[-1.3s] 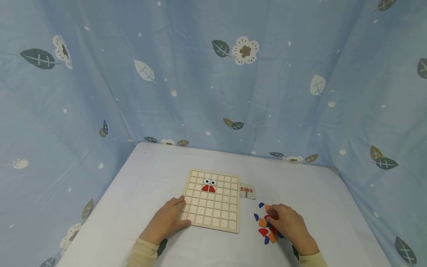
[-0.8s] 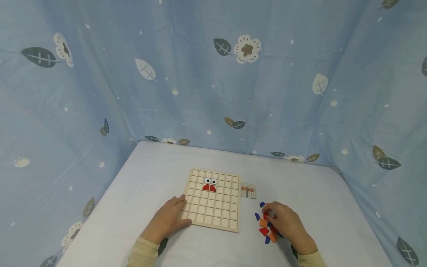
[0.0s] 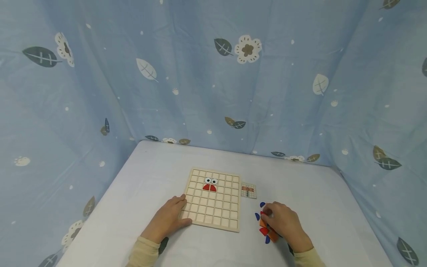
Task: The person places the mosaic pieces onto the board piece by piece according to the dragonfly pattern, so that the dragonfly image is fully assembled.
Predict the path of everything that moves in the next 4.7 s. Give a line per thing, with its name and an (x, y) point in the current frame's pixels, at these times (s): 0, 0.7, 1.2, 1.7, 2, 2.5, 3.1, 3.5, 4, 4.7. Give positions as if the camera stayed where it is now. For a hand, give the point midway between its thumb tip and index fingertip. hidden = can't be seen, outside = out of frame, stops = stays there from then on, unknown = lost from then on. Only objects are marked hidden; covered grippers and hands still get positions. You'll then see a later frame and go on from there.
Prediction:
red quarter-circle mosaic piece: (263, 214) (263, 213) (264, 212) (263, 211) (259, 203) (237, 191) (215, 183) (208, 188) (205, 191) (205, 192)
right hand: (262, 219) (262, 218) (263, 218) (263, 217) (258, 208) (236, 195) (213, 186) (204, 191) stops

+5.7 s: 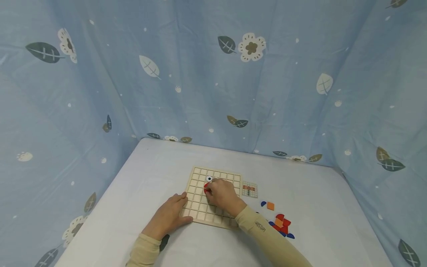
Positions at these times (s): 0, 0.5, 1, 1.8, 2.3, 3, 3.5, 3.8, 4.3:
red quarter-circle mosaic piece: (287, 222) (287, 222) (287, 222) (287, 222) (287, 222) (287, 222) (288, 222) (288, 221) (280, 214)
right hand: (205, 194) (206, 194) (204, 192) (246, 198) (277, 212) (288, 226) (287, 228) (288, 227) (278, 219)

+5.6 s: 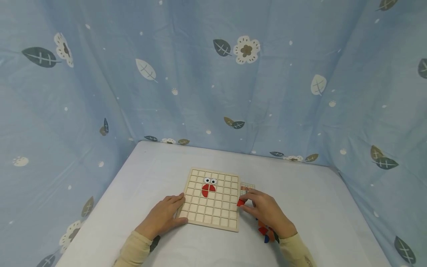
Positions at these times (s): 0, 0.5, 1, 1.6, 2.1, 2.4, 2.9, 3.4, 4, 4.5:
red quarter-circle mosaic piece: (241, 202) (227, 197) (220, 194) (211, 194) stops
right hand: (239, 206) (225, 201) (217, 198) (209, 197) (208, 197) (208, 198) (208, 197) (210, 196) (231, 197) (253, 204)

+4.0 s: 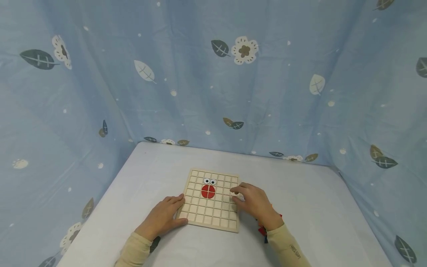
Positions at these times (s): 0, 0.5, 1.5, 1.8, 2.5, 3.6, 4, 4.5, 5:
orange square mosaic piece: hidden hidden (267, 207) (267, 207) (266, 207) (249, 197) (241, 196) (232, 193) (224, 190)
right hand: (231, 198) (253, 204) (268, 212) (267, 213) (266, 213) (248, 201) (240, 199) (230, 198) (222, 193)

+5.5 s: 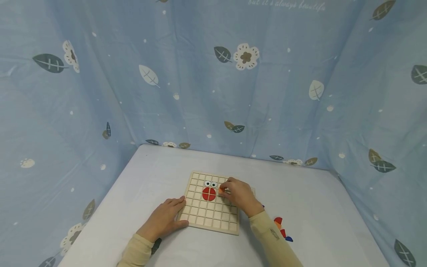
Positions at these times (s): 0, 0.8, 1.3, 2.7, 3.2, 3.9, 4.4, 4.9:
right hand: (218, 193) (216, 195) (217, 195) (248, 199) (260, 220) (261, 228) (262, 225) (263, 223)

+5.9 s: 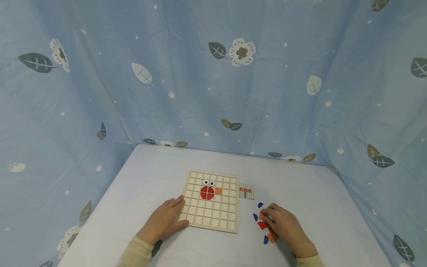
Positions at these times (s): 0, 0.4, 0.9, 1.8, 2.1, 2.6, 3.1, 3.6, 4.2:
orange square mosaic piece: (262, 216) (262, 216) (262, 216) (251, 203) (245, 201) (235, 198) (226, 199) (221, 197) (220, 198)
right hand: (261, 219) (262, 221) (261, 220) (250, 208) (245, 205) (233, 202) (224, 201) (220, 200) (217, 200)

